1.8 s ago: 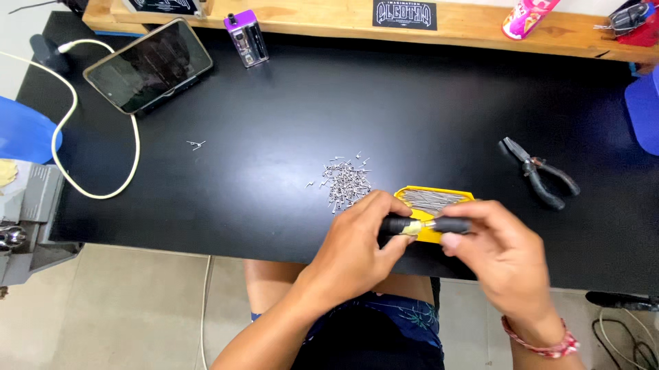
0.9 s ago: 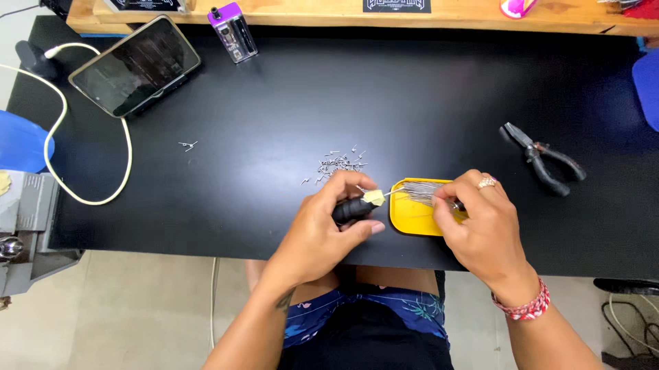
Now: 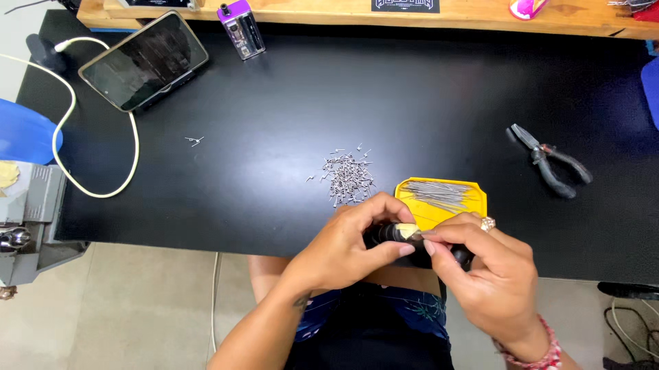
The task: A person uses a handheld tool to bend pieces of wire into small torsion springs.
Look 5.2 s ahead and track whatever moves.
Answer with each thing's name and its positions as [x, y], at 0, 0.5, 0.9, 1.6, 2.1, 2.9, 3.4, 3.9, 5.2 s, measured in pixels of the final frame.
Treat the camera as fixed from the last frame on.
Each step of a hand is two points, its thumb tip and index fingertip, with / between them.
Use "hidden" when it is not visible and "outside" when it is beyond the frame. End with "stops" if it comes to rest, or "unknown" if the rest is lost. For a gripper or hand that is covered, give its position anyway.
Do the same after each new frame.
black-handled mandrel tool with yellow tape: [394, 233] [382, 223] [394, 228] [403, 231] [404, 222] [401, 217] [326, 197] [361, 203] [391, 225]
black cylindrical winding tool: [461, 255] [441, 222] [430, 223] [431, 228] [434, 222] [454, 215] [479, 201] [466, 197] [461, 260]
thin wire piece: [422, 237] [405, 226] [414, 229] [415, 236] [414, 222] [427, 214] hidden hidden hidden
left hand: [408, 247]/[410, 226] [393, 234]/[400, 216] [400, 236]/[410, 222] [395, 232]/[418, 220] [393, 225]/[420, 212] [407, 227]/[405, 206] [339, 201]/[324, 202] [376, 207]/[379, 194] [404, 241]/[413, 219]
right hand: [428, 242]/[426, 242] [435, 234]/[437, 222] [433, 233]/[431, 231] [445, 222]/[437, 240] [436, 230]/[435, 210] [450, 230]/[453, 205] [467, 192]/[461, 193] [451, 187]/[453, 194] [435, 247]/[423, 235]

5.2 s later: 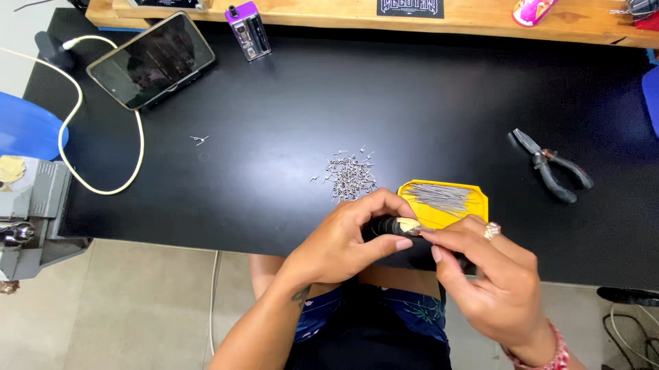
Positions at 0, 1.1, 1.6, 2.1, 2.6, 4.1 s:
black-handled mandrel tool with yellow tape: [394, 226] [400, 229] [405, 224] [406, 221] [407, 215] [380, 215]
black cylindrical winding tool: [463, 261] [436, 227] [434, 223] [434, 221] [440, 213] hidden
thin wire piece: [421, 231] [418, 239] [414, 225] [415, 219] [419, 213] hidden
left hand: [407, 242]/[416, 221] [398, 235]/[408, 221] [396, 225]/[417, 213] [393, 222]/[415, 209] [395, 221]/[416, 204] [395, 228]/[394, 202]
right hand: [437, 248]/[425, 236] [439, 240]/[440, 218] [436, 233]/[435, 212] [429, 234]/[438, 211] [438, 223]/[439, 212] [458, 209]/[460, 210]

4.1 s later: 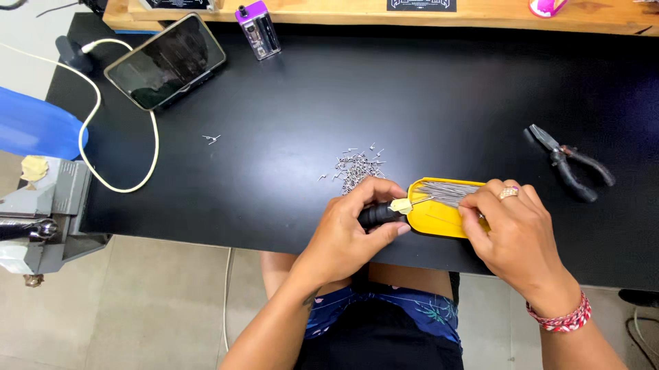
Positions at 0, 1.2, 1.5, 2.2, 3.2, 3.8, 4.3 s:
black-handled mandrel tool with yellow tape: [387, 212] [420, 234] [409, 232] [410, 227] [419, 224] [422, 220] [406, 209]
black cylindrical winding tool: hidden [486, 262] [469, 258] [447, 224] [445, 225] [451, 217] [520, 207]
thin wire piece: hidden [444, 243] [433, 237] [430, 228] [431, 227] [432, 218] [437, 205]
left hand: [402, 225]/[401, 199] [426, 246]/[443, 229] [424, 245]/[434, 225] [417, 234]/[426, 220] [410, 231]/[428, 214] [413, 220]/[441, 207] [422, 221]/[418, 200]
right hand: [468, 206]/[470, 207] [452, 250]/[449, 245] [441, 243]/[436, 237] [451, 234]/[442, 229] [455, 221]/[458, 235] [456, 224]/[455, 220] [504, 220]/[522, 201]

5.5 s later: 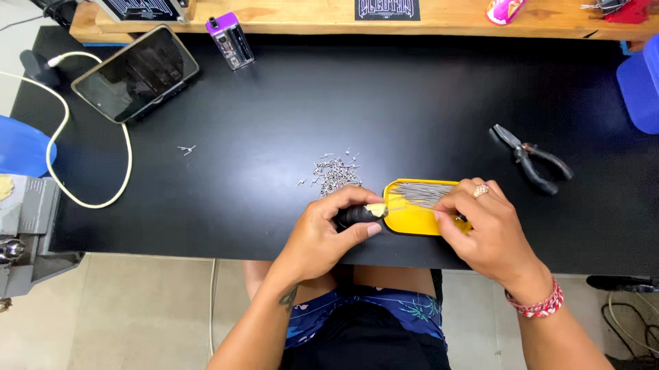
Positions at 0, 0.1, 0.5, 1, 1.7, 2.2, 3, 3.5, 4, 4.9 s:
black-handled mandrel tool with yellow tape: [364, 213] [366, 216] [385, 237] [379, 234] [382, 228] [390, 233] [401, 230] [399, 221] [380, 210] [388, 289]
black cylindrical winding tool: [461, 218] [462, 219] [453, 258] [446, 255] [434, 226] [427, 231] [430, 228] [425, 217] [466, 199] [505, 216]
thin wire piece: [422, 207] [420, 209] [410, 245] [405, 236] [400, 231] [407, 246] [409, 235] [409, 218] [409, 203] hidden
left hand: [376, 226]/[380, 204] [377, 230]/[385, 207] [389, 245]/[410, 227] [393, 246]/[396, 223] [388, 237]/[397, 223] [387, 240]/[396, 225] [388, 227]/[416, 216] [390, 222]/[414, 209] [394, 222]/[389, 198] [295, 328]/[307, 296]
right hand: [439, 210]/[442, 212] [440, 214]/[442, 216] [427, 244]/[427, 254] [414, 243]/[407, 240] [429, 236]/[422, 224] [427, 248]/[429, 222] [439, 208]/[432, 244] [433, 218]/[436, 240] [459, 211]/[464, 190] [366, 299]/[364, 278]

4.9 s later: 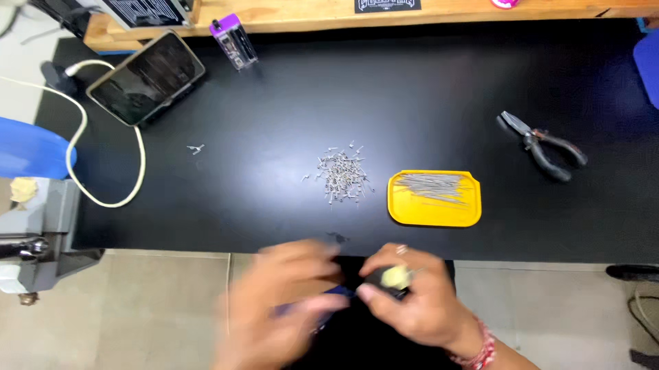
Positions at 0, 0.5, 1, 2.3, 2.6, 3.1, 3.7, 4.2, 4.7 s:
black-handled mandrel tool with yellow tape: [389, 280] [588, 206] [556, 207] [365, 202] [383, 223] [379, 225] [369, 219] [381, 228] [386, 228]
black cylindrical winding tool: [510, 204] [530, 212] hidden [465, 206] [452, 240] [445, 247] [425, 211] [420, 225] [416, 226]
thin wire piece: hidden hidden hidden [419, 200] [410, 231] [403, 229] [388, 217] [400, 241] [396, 239]
left hand: [293, 315]/[307, 286] [172, 318]/[174, 321] [344, 307]/[346, 305] [381, 214]/[378, 191] [385, 229]/[405, 214] [391, 238]/[397, 218] [376, 227]/[386, 211] [384, 234]/[392, 222] [377, 227]/[399, 216]
right hand: [367, 289]/[365, 269] [539, 193]/[534, 199] [507, 209]/[509, 210] [441, 203]/[444, 208] [425, 226]/[428, 236] [413, 235]/[408, 235] [426, 225]/[426, 213] [421, 237]/[423, 216] [426, 211]/[428, 243]

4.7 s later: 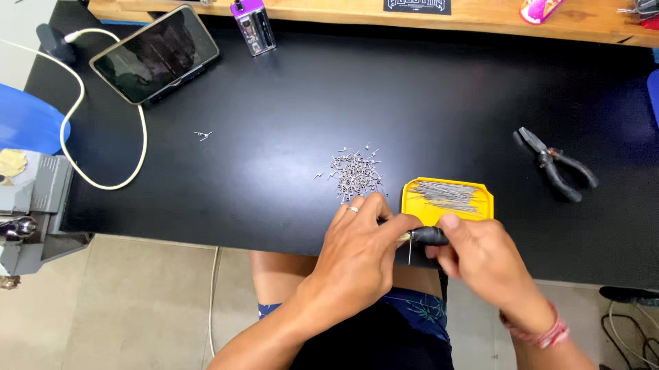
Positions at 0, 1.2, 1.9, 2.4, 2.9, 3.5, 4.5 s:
black-handled mandrel tool with yellow tape: [403, 237] [408, 223] [329, 188] [402, 222] [415, 242] [392, 232] [403, 234]
black cylindrical winding tool: [429, 236] [445, 223] [472, 229] [494, 233] [470, 266] [452, 256] [439, 232]
thin wire piece: [410, 249] [424, 222] hidden hidden hidden hidden hidden
thin wire piece: hidden hidden hidden [445, 229] [436, 253] [416, 235] [421, 241]
left hand: [393, 236]/[418, 226] [406, 231]/[411, 212] [343, 196]/[326, 194] [410, 237]/[422, 214] [413, 249]/[437, 233] [408, 238]/[417, 224] [402, 241]/[409, 226]
right hand: [442, 222]/[440, 254] [442, 229]/[441, 224] [461, 205]/[461, 204] [472, 221]/[472, 226] [443, 255]/[440, 253] [423, 246]/[421, 237] [441, 247]/[438, 223]

